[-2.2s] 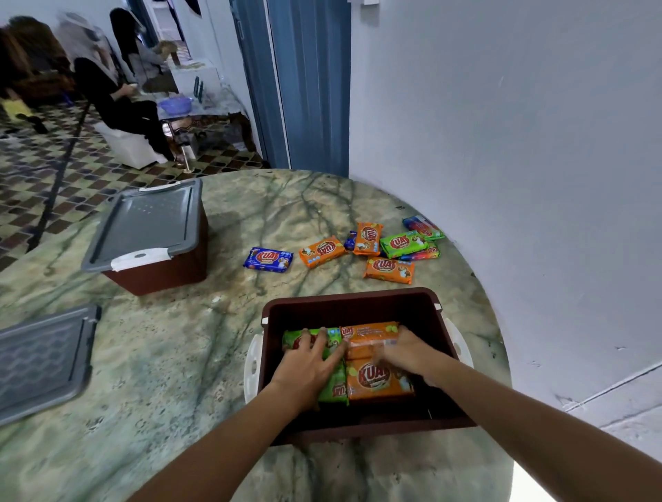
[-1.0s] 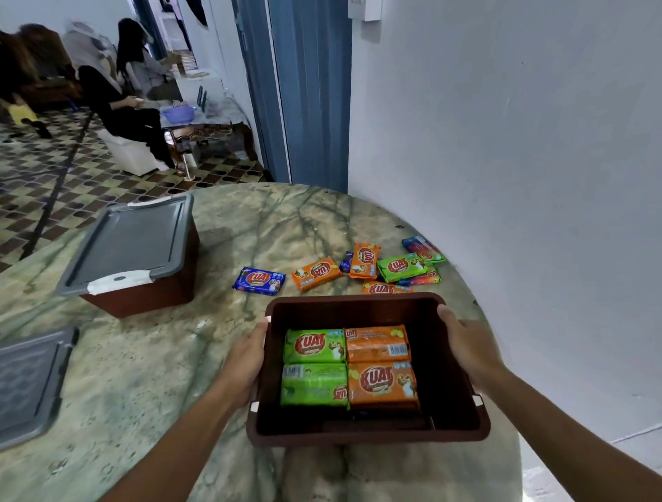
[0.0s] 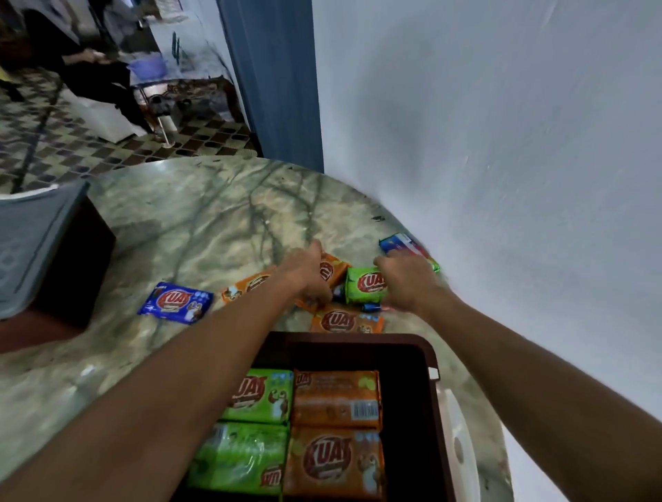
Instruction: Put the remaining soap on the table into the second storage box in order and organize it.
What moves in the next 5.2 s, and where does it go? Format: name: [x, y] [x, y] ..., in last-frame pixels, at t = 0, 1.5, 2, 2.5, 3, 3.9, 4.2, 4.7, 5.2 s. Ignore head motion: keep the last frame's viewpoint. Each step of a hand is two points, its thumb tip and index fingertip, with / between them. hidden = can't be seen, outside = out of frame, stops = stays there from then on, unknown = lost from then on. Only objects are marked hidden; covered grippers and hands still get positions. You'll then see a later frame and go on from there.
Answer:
orange soap bar: [325, 275] [249, 394] [249, 394] [249, 394] [249, 394] [250, 382] [243, 390] stops
green soap bar: [370, 284] [334, 395] stops
orange soap bar: [248, 287] [260, 290] [270, 273] [249, 381] [249, 460] [247, 455] [238, 447] stops
blue soap bar: [339, 291] [311, 276] [309, 267] [313, 383] [335, 471] [323, 448] [330, 449] stops
blue soap bar: [176, 302] [176, 302] [176, 302] [176, 302] [176, 302] [176, 302] [176, 302] [188, 311] [224, 350]
orange soap bar: [348, 322] [348, 322] [348, 322] [348, 322] [348, 322] [348, 322] [348, 322] [334, 316] [317, 337]
left hand: [329, 301]/[320, 257] [266, 289]/[264, 262] [269, 290]/[266, 259] [248, 421]/[274, 338] [236, 485]/[264, 424] [272, 490]/[289, 374] [224, 281]/[242, 268] [185, 326]/[195, 293] [214, 396]/[237, 319]
right hand: [380, 301]/[377, 265] [317, 289]/[319, 262] [318, 282]/[315, 248] [297, 409]/[294, 333] outside/[319, 431] [307, 439]/[358, 355] [303, 283]/[302, 268] [337, 321]/[337, 303] [304, 387]/[307, 294]

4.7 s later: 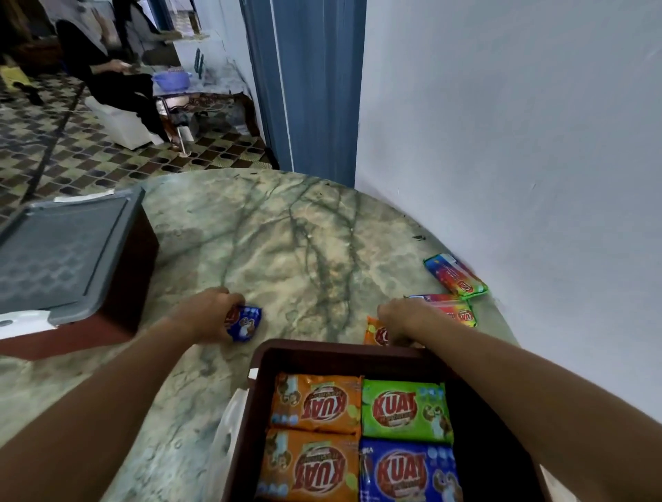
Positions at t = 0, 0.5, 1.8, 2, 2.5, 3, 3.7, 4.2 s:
blue soap bar: [238, 322] [323, 368] [315, 399] [315, 397] [314, 393] stops
orange soap bar: [385, 333] [410, 353] [398, 401] stops
rainbow soap bar: [447, 309] [447, 309] [447, 309] [446, 311] [445, 313] [422, 302] [332, 480] [337, 467]
rainbow soap bar: [455, 276] [455, 276] [455, 276] [455, 276] [448, 269] [474, 268] [427, 470] [407, 465]
left hand: [236, 337]/[244, 304] [323, 408]/[331, 332] outside/[324, 386] [435, 434]/[408, 417] [440, 333]/[427, 301] [415, 332]/[400, 285] outside/[316, 441] outside/[352, 412]
right hand: [390, 338]/[385, 320] [407, 403]/[395, 311] outside/[364, 396] [447, 336]/[415, 315] [443, 279]/[455, 267] [470, 294]/[481, 257] outside/[430, 465] outside/[413, 476]

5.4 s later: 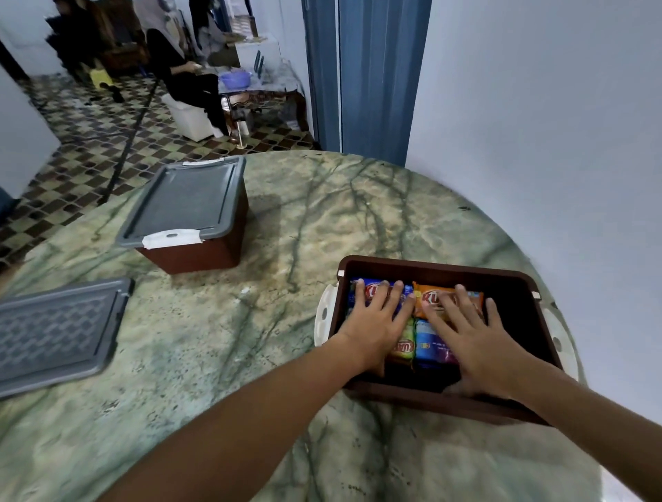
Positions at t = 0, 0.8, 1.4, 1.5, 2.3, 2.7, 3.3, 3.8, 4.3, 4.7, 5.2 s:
brown storage box with white latches: [443, 335] [443, 335] [443, 335] [443, 335] [440, 338] [355, 369] [25, 476] outside outside outside [60, 364]
blue soap bar: [379, 294] [379, 294] [379, 294] [379, 294] [380, 296] [292, 331] [31, 404] outside [44, 333] [70, 329] [149, 305]
orange soap bar: [447, 301] [447, 301] [447, 301] [447, 301] [449, 304] [361, 324] [83, 399] [17, 405] [39, 379] [40, 395] [111, 369]
rainbow soap bar: [393, 341] [391, 337] [390, 339] [393, 337] [378, 334] [294, 378] [11, 469] outside [7, 373] [33, 360] [126, 324]
rainbow soap bar: [443, 344] [443, 342] [443, 344] [445, 345] [454, 346] [372, 370] [83, 460] outside [5, 429] [6, 437] [90, 394]
left hand: [385, 370]/[409, 290] [392, 353]/[410, 290] [384, 368]/[411, 292] [388, 376]/[412, 292] [333, 287]/[348, 308] [227, 338]/[255, 360] outside outside [24, 304]/[12, 334] [65, 283]/[60, 306] [159, 260]/[168, 280]
right hand: [436, 411]/[429, 298] [417, 343]/[436, 281] [435, 313]/[482, 297] [418, 354]/[445, 279] [551, 309]/[534, 327] [449, 306]/[441, 346] [187, 363]/[189, 404] [115, 396]/[114, 445] [76, 439]/[63, 461] outside [72, 485]/[81, 483]

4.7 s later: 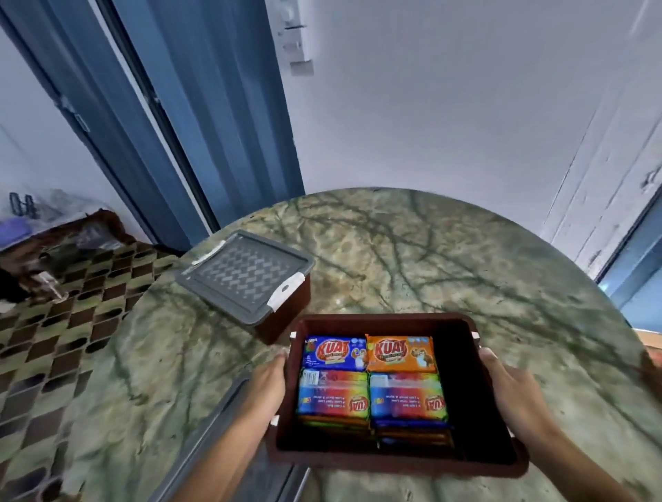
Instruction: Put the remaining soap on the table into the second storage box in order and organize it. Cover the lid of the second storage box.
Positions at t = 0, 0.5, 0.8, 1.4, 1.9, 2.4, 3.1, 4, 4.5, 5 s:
brown storage box with white latches: [393, 392] [379, 359] [383, 329] [363, 324] [361, 341] stops
grey plastic lid: [238, 461] [238, 461] [238, 461] [238, 461] [238, 461] [259, 460] [200, 415] [385, 318] [392, 318] [390, 319]
blue soap bar: [335, 352] [344, 313] [349, 294] [344, 297] [344, 297] [344, 297] [344, 297] hidden hidden hidden
orange soap bar: [400, 353] [393, 331] [394, 307] [380, 312] [380, 312] [380, 312] [380, 312] hidden hidden hidden
rainbow soap bar: [333, 395] [335, 345] [344, 321] [335, 322] [335, 322] [335, 322] [335, 322] hidden hidden hidden
rainbow soap bar: [408, 397] [389, 367] [392, 337] [383, 339] [383, 339] [383, 339] [383, 339] hidden hidden hidden
left hand: [282, 348]/[297, 362] [306, 297]/[315, 311] [315, 283]/[322, 297] [296, 317]/[301, 339] [144, 418]/[150, 425] outside [55, 464]/[66, 459] [314, 304]/[316, 293] [319, 294]/[313, 285] [329, 299]/[329, 291]
right hand: [479, 347]/[467, 384] [469, 349]/[452, 382] [463, 317]/[451, 349] [418, 338]/[431, 322] [237, 366]/[239, 354] [232, 382]/[236, 374] [243, 376]/[245, 346] [441, 339]/[456, 331] [459, 325]/[480, 322] [429, 319]/[465, 312]

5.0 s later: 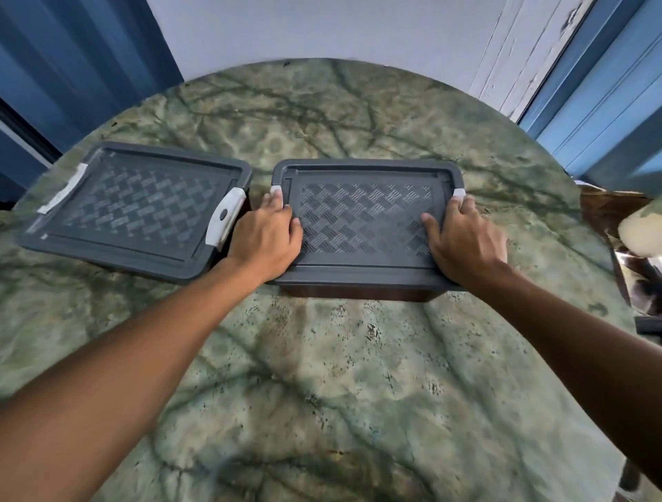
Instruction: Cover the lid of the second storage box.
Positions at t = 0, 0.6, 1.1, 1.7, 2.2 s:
brown storage box with grey lid: [140, 212] [140, 212] [130, 216] [145, 215] [118, 218]
left hand: [297, 216]/[289, 205] [307, 213]/[300, 186] [91, 197]/[78, 161] [121, 233]/[117, 186] [89, 235]/[110, 197]
right hand: [427, 210]/[460, 192] [413, 210]/[440, 216] [133, 261]/[158, 193] [180, 271]/[150, 209] [140, 271]/[129, 190]

